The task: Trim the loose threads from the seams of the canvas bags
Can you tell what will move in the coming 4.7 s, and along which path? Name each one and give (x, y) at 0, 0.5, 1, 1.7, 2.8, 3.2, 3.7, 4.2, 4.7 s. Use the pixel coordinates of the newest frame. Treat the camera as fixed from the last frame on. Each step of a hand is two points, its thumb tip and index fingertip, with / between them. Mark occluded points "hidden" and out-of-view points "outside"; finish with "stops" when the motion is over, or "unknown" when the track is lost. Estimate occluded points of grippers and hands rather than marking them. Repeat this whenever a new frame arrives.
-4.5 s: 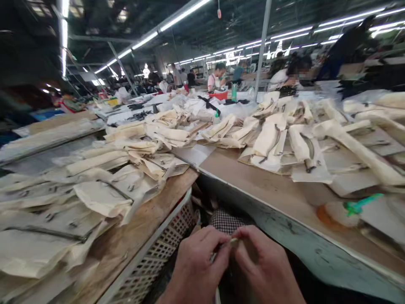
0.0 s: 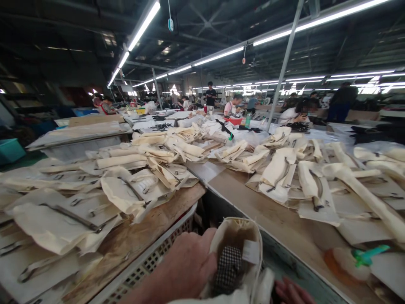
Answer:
cream canvas bag: (235, 269) (245, 279) (254, 289) (246, 266) (243, 260) (256, 269) (256, 291) (261, 296) (260, 297)

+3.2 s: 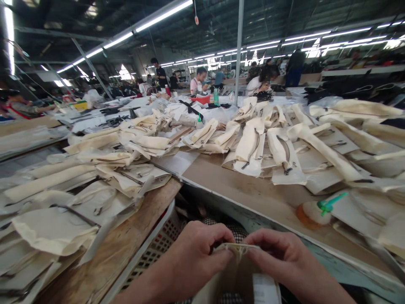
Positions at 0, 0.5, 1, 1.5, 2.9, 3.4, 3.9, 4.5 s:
cream canvas bag: (237, 279) (240, 298) outside outside (243, 302) stops
left hand: (231, 253)/(234, 259) (238, 259)/(239, 266) (241, 265)/(243, 272) (236, 264)/(241, 268) (237, 263)/(243, 271) (236, 263)/(244, 274) (235, 263)/(238, 258) (232, 266)/(234, 265)
right hand: (245, 251)/(238, 256) (251, 259)/(243, 258) (256, 271)/(252, 270) (254, 265)/(253, 268) (256, 266)/(249, 264) (256, 267)/(248, 266) (253, 267)/(249, 274) (245, 264)/(250, 272)

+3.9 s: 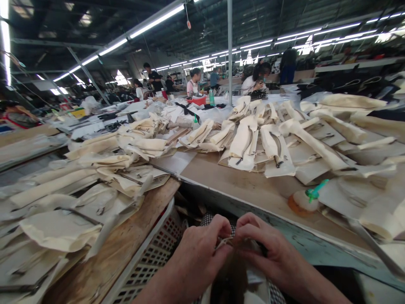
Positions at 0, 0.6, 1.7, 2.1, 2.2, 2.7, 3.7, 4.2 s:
cream canvas bag: (235, 277) (234, 277) (228, 278) (229, 272) (228, 272) (227, 271) (224, 277) (224, 275)
left hand: (227, 246)/(229, 241) (224, 249)/(226, 247) (230, 256)/(224, 251) (233, 246)/(234, 247) (231, 246)/(233, 248) (230, 246)/(232, 243) (227, 249)/(228, 240) (219, 243)/(224, 249)
right hand: (242, 248)/(238, 252) (236, 246)/(240, 252) (230, 247)/(232, 243) (235, 245)/(229, 244) (235, 246)/(228, 245) (238, 251)/(235, 252) (233, 248)/(233, 251) (232, 246)/(232, 250)

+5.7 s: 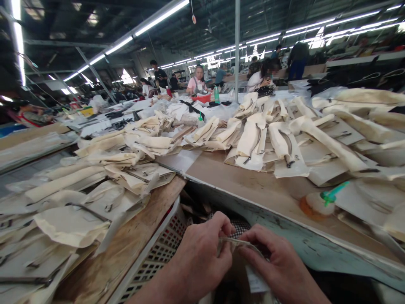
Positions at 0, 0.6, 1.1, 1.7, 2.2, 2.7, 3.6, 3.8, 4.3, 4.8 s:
cream canvas bag: (237, 277) (241, 279) (240, 278) (234, 279) (233, 279) (237, 274) (241, 270) (239, 266) (238, 271) (239, 248)
left hand: (224, 248)/(231, 242) (226, 245)/(231, 249) (226, 247)/(230, 251) (234, 249)/(229, 236) (230, 248)/(234, 248) (231, 239)/(234, 245) (234, 236)/(231, 243) (235, 235)/(230, 242) (229, 235)/(231, 240) (234, 217)/(233, 217)
right hand: (242, 247)/(238, 251) (242, 247)/(238, 252) (242, 247)/(235, 252) (240, 247)/(236, 255) (238, 246)/(234, 254) (239, 239)/(234, 245) (238, 240)/(235, 242) (239, 237)/(235, 241) (236, 239)/(234, 243) (241, 219)/(239, 224)

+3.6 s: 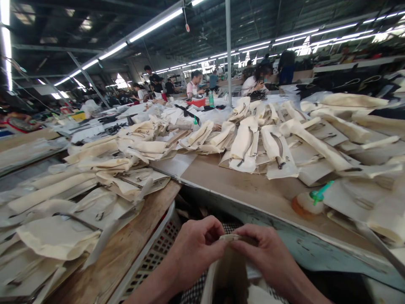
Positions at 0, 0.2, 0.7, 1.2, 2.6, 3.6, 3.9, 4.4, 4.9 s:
cream canvas bag: (234, 274) (232, 270) (231, 274) (232, 251) (228, 272) (235, 278) (236, 279) (234, 275) (236, 279)
left hand: (227, 239)/(224, 247) (228, 238)/(224, 246) (222, 239)/(224, 244) (227, 221)/(227, 220) (222, 238)/(227, 244) (221, 244)/(225, 248) (224, 247)/(227, 250) (222, 245)/(224, 247) (221, 249)/(226, 256)
right hand: (231, 243)/(229, 245) (232, 240)/(229, 245) (229, 242)/(228, 247) (234, 222)/(233, 227) (229, 238)/(225, 244) (236, 243)/(231, 241) (240, 244)/(235, 245) (242, 243)/(237, 247) (240, 241)/(235, 245)

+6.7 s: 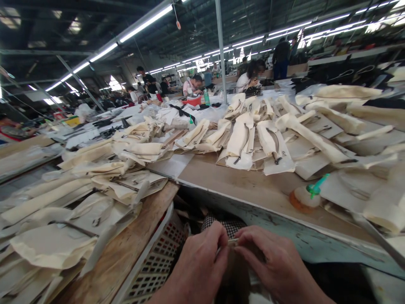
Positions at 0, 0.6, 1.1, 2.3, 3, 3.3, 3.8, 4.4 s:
cream canvas bag: (239, 279) (239, 280) (239, 282) (240, 284) (240, 287) (243, 286) (245, 286) (243, 283)
left hand: (223, 246)/(225, 255) (223, 248)/(226, 259) (222, 247)/(225, 255) (224, 245)/(226, 252) (226, 248)/(243, 254) (227, 247)/(232, 248) (230, 245)/(232, 250) (227, 244)/(230, 254)
right hand: (242, 248)/(240, 250) (240, 245)/(240, 253) (243, 251)/(243, 259) (245, 255)/(245, 265) (249, 257)/(247, 265) (251, 257)/(249, 265) (251, 259)/(254, 267) (249, 246)/(245, 251)

